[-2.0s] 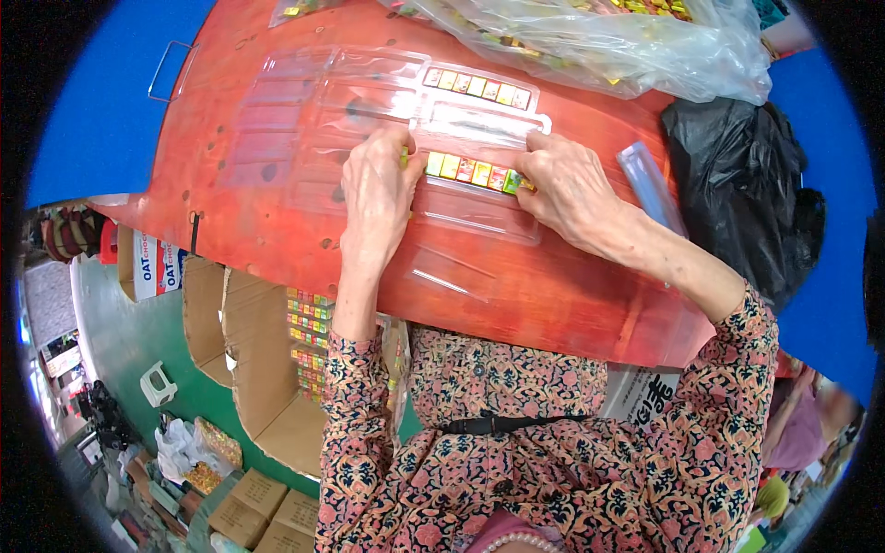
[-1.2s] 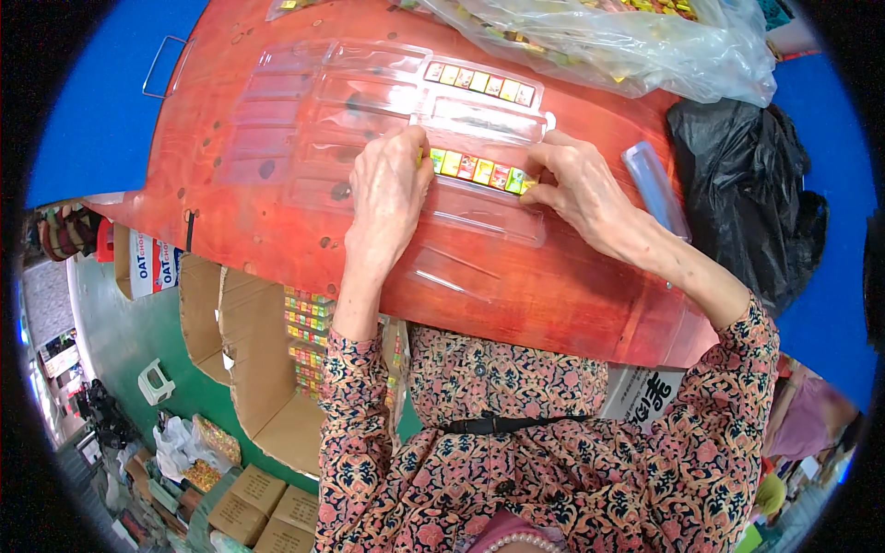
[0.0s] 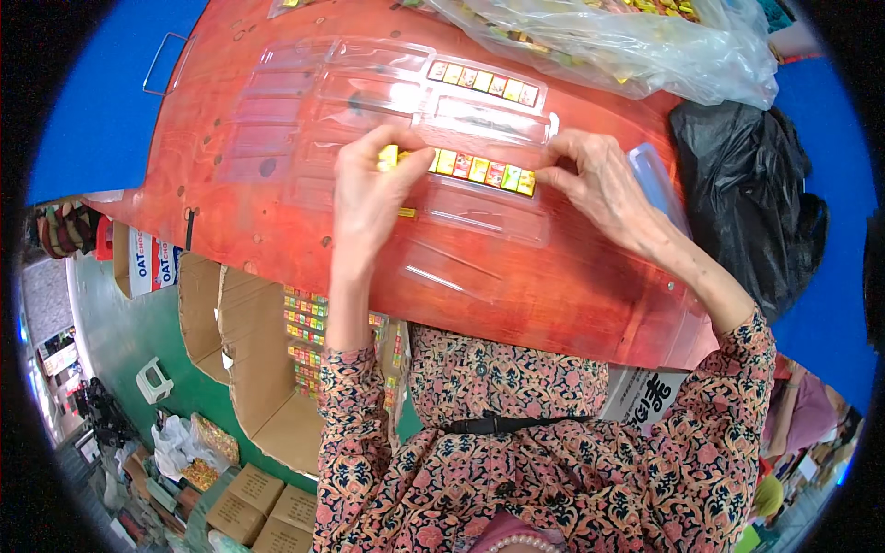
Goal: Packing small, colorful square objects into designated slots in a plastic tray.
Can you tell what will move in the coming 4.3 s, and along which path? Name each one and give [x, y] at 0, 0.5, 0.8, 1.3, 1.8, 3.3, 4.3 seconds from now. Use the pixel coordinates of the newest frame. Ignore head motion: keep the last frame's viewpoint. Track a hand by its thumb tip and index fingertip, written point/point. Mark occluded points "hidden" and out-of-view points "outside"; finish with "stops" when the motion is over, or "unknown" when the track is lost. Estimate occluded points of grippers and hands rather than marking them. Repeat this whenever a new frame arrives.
handful of small colorful squares: [389, 158] [376, 241] [392, 260] [381, 298] [383, 312] [330, 313] [347, 223]
left hand: [423, 154]/[421, 154] [338, 205]/[387, 180] [353, 225]/[401, 199] [354, 261]/[386, 238] [352, 283]/[384, 264] [309, 282]/[343, 241] [383, 212]/[388, 200]
right hand: [550, 173]/[556, 162] [498, 173]/[507, 166] [421, 225]/[415, 212] [412, 294]/[394, 268] [413, 292]/[394, 278] [348, 329]/[342, 312] [559, 164]/[558, 165]

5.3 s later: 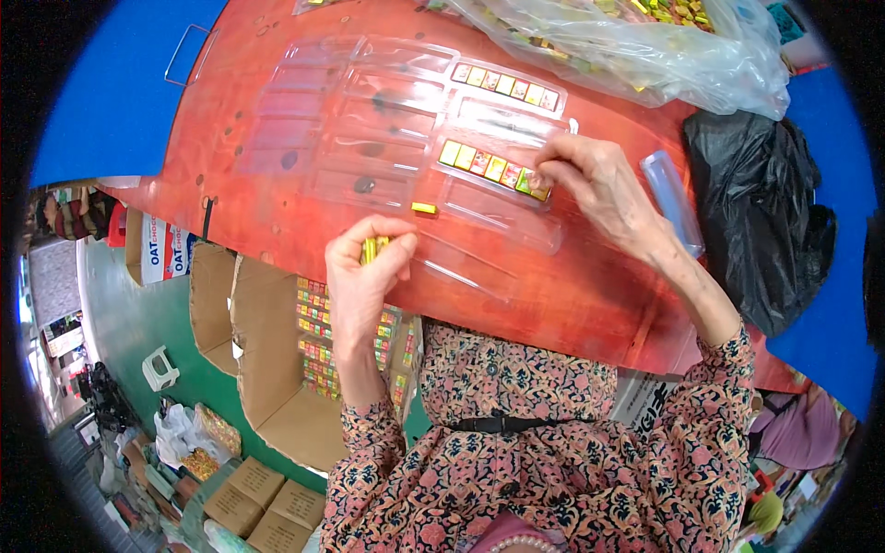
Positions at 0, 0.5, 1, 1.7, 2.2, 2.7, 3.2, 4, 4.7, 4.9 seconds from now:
handful of small colorful squares: [375, 249] [419, 277] [418, 268] [420, 298] hidden hidden hidden hidden hidden [467, 174]
pink square: [539, 181] [487, 214] [487, 211] stops
yellow square: hidden hidden [452, 249] [536, 210] [524, 217] stops
left hand: [411, 238]/[412, 233] [403, 238]/[440, 236] [388, 238]/[432, 217] [416, 262]/[436, 238] [491, 220]/[477, 210] [499, 212]/[482, 207] [492, 194]/[481, 189] [486, 158]/[473, 158] [494, 180]/[478, 179] [492, 169]/[474, 167]
right hand: [548, 166]/[544, 164] [494, 209]/[490, 205] [456, 260]/[443, 232] [525, 224]/[524, 215] [527, 231]/[521, 207] [531, 226]/[537, 219] [549, 185]/[547, 172] [564, 182]/[557, 169] [587, 208]/[580, 192] [583, 199]/[578, 184]

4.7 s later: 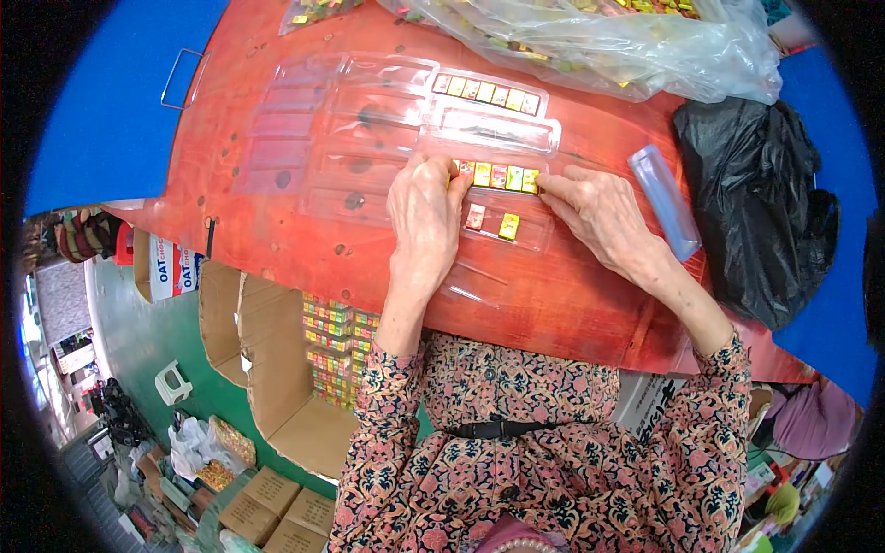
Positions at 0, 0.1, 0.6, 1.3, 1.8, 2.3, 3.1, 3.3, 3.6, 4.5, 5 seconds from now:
handful of small colorful squares: hidden [435, 172] [467, 152] [532, 115] outside outside outside outside outside outside outside
left hand: [462, 176]/[447, 176] [458, 166]/[441, 166] [480, 201]/[470, 194] [521, 52]/[548, 68] outside outside outside outside outside outside outside
right hand: [554, 197]/[547, 182] [545, 186]/[542, 172] [531, 203]/[521, 200] [607, 51]/[593, 37] outside outside outside outside outside outside outside

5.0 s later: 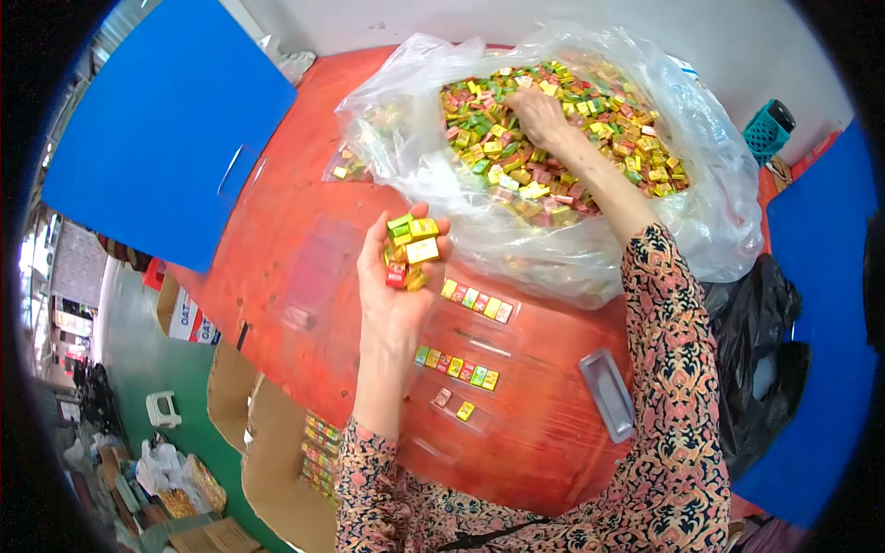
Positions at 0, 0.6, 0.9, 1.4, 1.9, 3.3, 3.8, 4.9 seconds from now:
handful of small colorful squares: [409, 250] [348, 433] [365, 464] [371, 482] [367, 486] [393, 493] [372, 482] [374, 478]
yellow square: [465, 411] [465, 411] [465, 411] [465, 411] [453, 419] [422, 444] stops
green square: hidden hidden hidden hidden hidden [362, 489] hidden [428, 456]
left hand: [381, 215]/[417, 203] [317, 423]/[335, 409] [341, 446]/[359, 437] [353, 464]/[370, 460] [349, 468]/[367, 465] [366, 472]/[394, 472] [354, 463]/[371, 461] [355, 458]/[373, 458]
right hand: [524, 108]/[515, 105] [497, 112]/[504, 113] [487, 136]/[496, 132] [419, 436]/[423, 431] [421, 441]/[424, 437] [375, 482]/[375, 476] [435, 443]/[430, 434] [448, 453]/[446, 448]

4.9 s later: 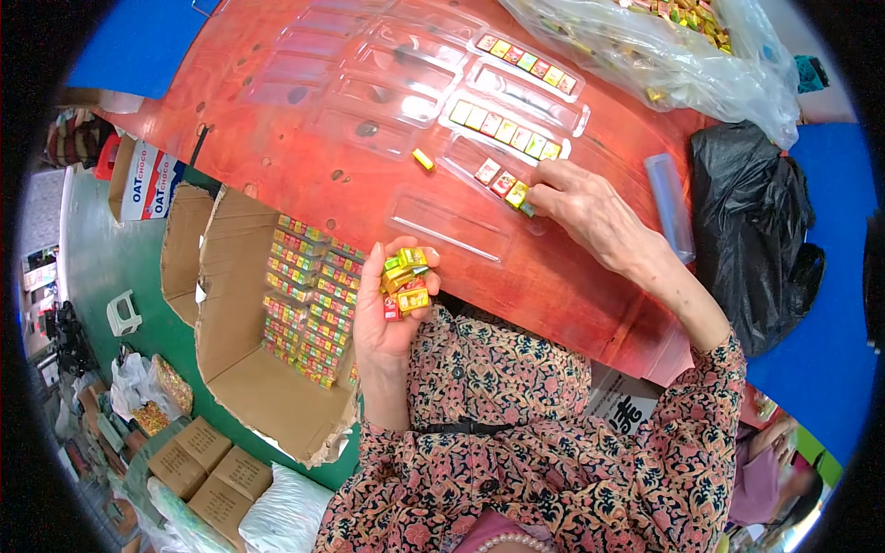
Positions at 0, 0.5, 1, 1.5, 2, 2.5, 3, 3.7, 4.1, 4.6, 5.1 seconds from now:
handful of small colorful squares: [405, 282] [399, 289] [403, 293] [435, 288] [413, 291] [412, 291] [412, 299] [409, 296] [412, 287] stops
green square: [528, 209] [510, 203] [512, 202] [516, 202] stops
green square: [391, 263] [388, 267] [405, 260] [418, 237] [468, 151] [469, 161] [458, 176] [475, 167] stops
left hand: [371, 245]/[406, 239] [363, 252]/[400, 246] [368, 250]/[410, 249] [383, 251]/[438, 248] [401, 275]/[412, 258] [400, 274]/[413, 258] [398, 280]/[410, 264] [389, 260]/[419, 249] [385, 258]/[411, 247] [389, 255]/[415, 248] [390, 252]/[415, 247]
right hand: [550, 212]/[548, 204] [535, 209]/[529, 202] [422, 266]/[422, 250] [432, 229]/[429, 226] [466, 139]/[464, 134] [471, 147]/[475, 145] [466, 169]/[469, 158] [445, 308]/[446, 294] [496, 183]/[496, 170] [502, 181]/[498, 172] [502, 176]/[499, 163]

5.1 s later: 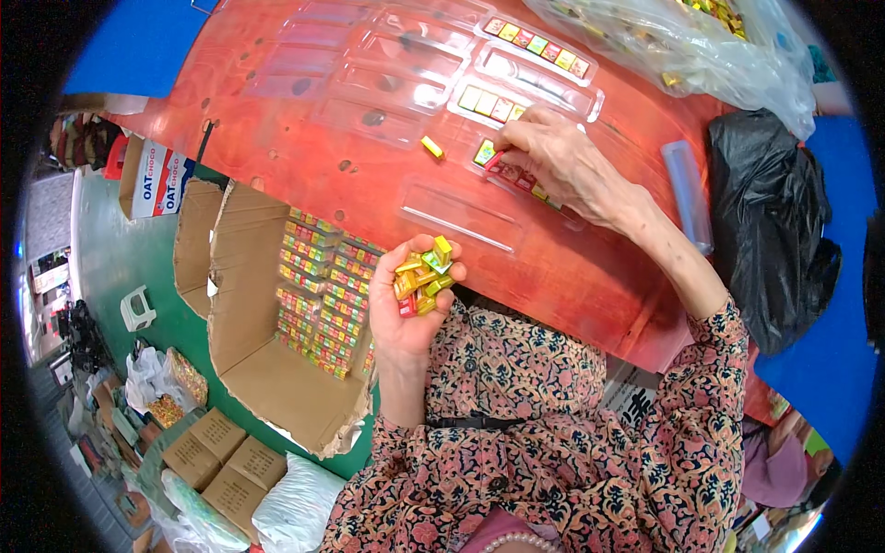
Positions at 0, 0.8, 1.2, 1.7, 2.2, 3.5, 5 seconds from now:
handful of small colorful squares: [423, 276] [424, 278] [425, 277] [432, 270] [436, 269] [434, 271] [446, 268]
red square: [494, 160] [501, 166] [507, 164] [514, 161] [514, 161] hidden hidden
left hand: [396, 246]/[422, 240] [397, 247]/[424, 241] [397, 245]/[424, 240] [402, 240]/[433, 230] [409, 236]/[435, 231] [406, 239]/[433, 234] [420, 235]/[452, 226]
right hand: [511, 164]/[508, 151] [526, 159]/[510, 145] [516, 165]/[513, 160] [542, 152]/[525, 134] [601, 233]/[559, 149] [574, 199]/[531, 166] [504, 228]/[494, 192]

